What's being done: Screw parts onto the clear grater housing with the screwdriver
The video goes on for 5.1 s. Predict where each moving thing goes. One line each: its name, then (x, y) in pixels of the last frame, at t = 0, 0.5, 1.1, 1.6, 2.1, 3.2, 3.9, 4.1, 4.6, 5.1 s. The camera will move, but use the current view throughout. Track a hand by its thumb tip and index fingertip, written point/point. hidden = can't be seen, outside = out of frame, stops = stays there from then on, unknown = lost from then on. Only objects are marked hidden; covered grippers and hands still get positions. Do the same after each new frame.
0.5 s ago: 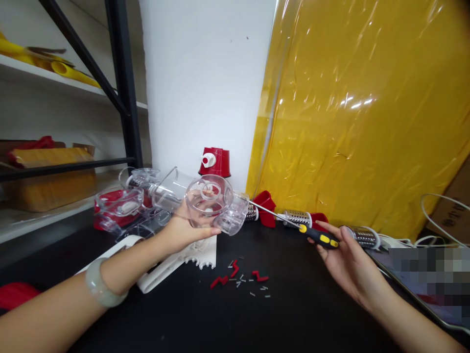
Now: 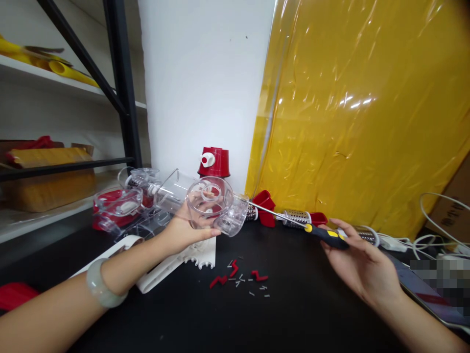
clear plastic grater housing: (207, 203) (205, 201) (203, 198) (206, 202) hidden (221, 213) (212, 193) (210, 193) stops
black and yellow screwdriver: (305, 227) (300, 227) (298, 229) (297, 235) (300, 235) (295, 248) (299, 240) (300, 242) stops
right hand: (343, 230)/(334, 222) (323, 240)/(325, 223) (316, 243)/(317, 224) (307, 252)/(304, 241) (309, 249)/(308, 239) (312, 259)/(309, 250) (311, 254)/(310, 246) (310, 256)/(310, 247) (307, 258)/(307, 248) (306, 259)/(305, 249)

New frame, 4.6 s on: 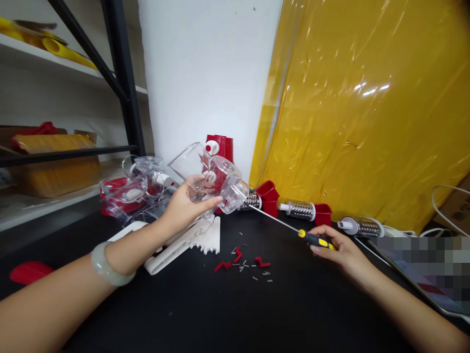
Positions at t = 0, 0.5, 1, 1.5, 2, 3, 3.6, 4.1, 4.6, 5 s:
clear plastic grater housing: (213, 179) (212, 178) (212, 179) (212, 179) (212, 179) (270, 134) (281, 129) (291, 127) (292, 124) (260, 115)
black and yellow screwdriver: (300, 232) (299, 232) (294, 235) (289, 240) (290, 242) (279, 233) (280, 232) (285, 235) (287, 236) (290, 233)
left hand: (222, 198)/(210, 180) (220, 196)/(209, 178) (221, 200)/(209, 179) (220, 200)/(208, 178) (219, 201)/(206, 178) (263, 155)/(251, 125) (274, 149)/(258, 119) (282, 151)/(265, 115) (285, 147)/(264, 111) (266, 137)/(241, 109)
right hand: (310, 247)/(310, 237) (308, 248)/(307, 238) (303, 251)/(301, 241) (300, 256)/(295, 250) (299, 258)/(294, 250) (272, 255)/(266, 240) (272, 249)/(274, 237) (283, 243)/(273, 237) (286, 243)/(275, 239) (288, 241)/(278, 238)

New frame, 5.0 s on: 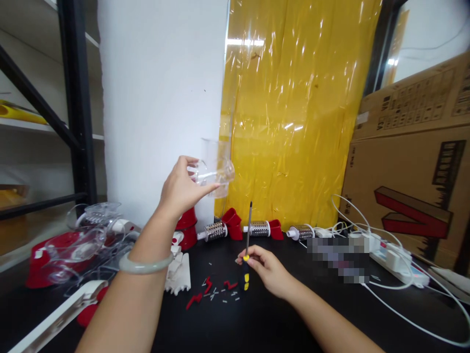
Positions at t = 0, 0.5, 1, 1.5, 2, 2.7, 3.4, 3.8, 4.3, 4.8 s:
clear plastic grater housing: (214, 171) (227, 174) (232, 175) (234, 177) (235, 180) stops
left hand: (220, 185)/(201, 167) (228, 189)/(211, 168) (231, 189)/(214, 169) (232, 194)/(217, 170) (232, 198)/(218, 171) stops
right hand: (245, 259)/(240, 259) (243, 265)/(239, 261) (243, 264)/(239, 261) (242, 262)/(239, 262) (243, 261)/(239, 260) (244, 263)/(240, 263) (240, 270)/(239, 249) (240, 268)/(241, 246) stops

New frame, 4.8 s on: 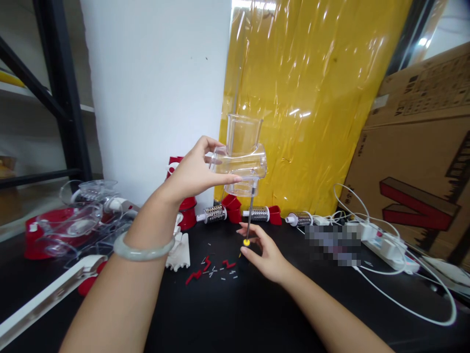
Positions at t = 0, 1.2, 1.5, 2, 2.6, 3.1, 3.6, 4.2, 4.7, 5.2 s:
right hand: (241, 249)/(240, 226) (243, 246)/(239, 241) (244, 249)/(240, 244) (242, 249)/(243, 244) (242, 249)/(243, 242) (243, 247)/(244, 244) (242, 247)/(244, 243) (237, 252)/(242, 243) (237, 255)/(238, 239) (239, 259)/(236, 237)

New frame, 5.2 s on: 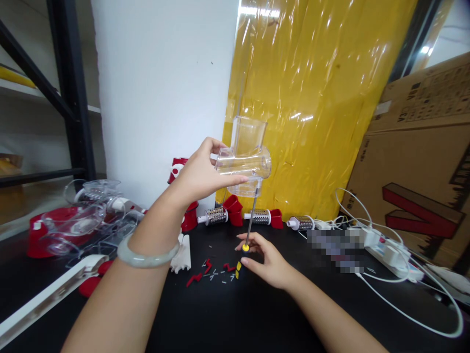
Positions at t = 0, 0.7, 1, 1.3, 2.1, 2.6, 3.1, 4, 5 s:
clear plastic grater housing: (245, 161) (244, 160) (243, 159) (224, 153) (202, 148) (192, 128) (242, 157) (252, 166) (245, 162)
black and yellow screwdriver: (247, 243) (246, 243) (246, 242) (254, 231) (255, 164) (256, 200) (256, 231) (254, 239) (254, 238)
left hand: (239, 181)/(227, 153) (237, 180)/(226, 152) (238, 179)/(225, 152) (226, 161)/(210, 154) (197, 144)/(200, 158) (199, 142)/(183, 139) (245, 174)/(230, 153) (249, 185)/(240, 160) (242, 183)/(233, 158)
right hand: (241, 262)/(238, 240) (238, 261)/(233, 243) (238, 259)/(234, 246) (252, 241)/(247, 233) (272, 187)/(259, 172) (260, 217)/(256, 208) (250, 240)/(248, 244) (246, 249)/(242, 236) (250, 245)/(249, 228)

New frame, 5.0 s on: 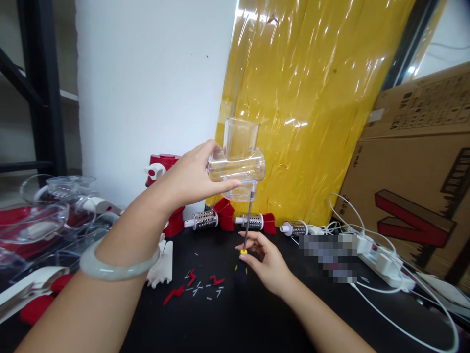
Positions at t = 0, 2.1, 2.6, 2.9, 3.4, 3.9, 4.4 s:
clear plastic grater housing: (238, 162) (248, 169) (251, 169) (250, 169) (240, 164) (234, 163) (236, 163)
black and yellow screwdriver: (245, 247) (241, 233) (239, 241) (232, 259) (238, 249) (242, 246) (242, 247)
left hand: (233, 185)/(225, 157) (252, 192)/(236, 161) (251, 190)/(237, 162) (250, 192)/(236, 160) (244, 184)/(229, 159) (234, 180)/(221, 158) (235, 180)/(221, 154)

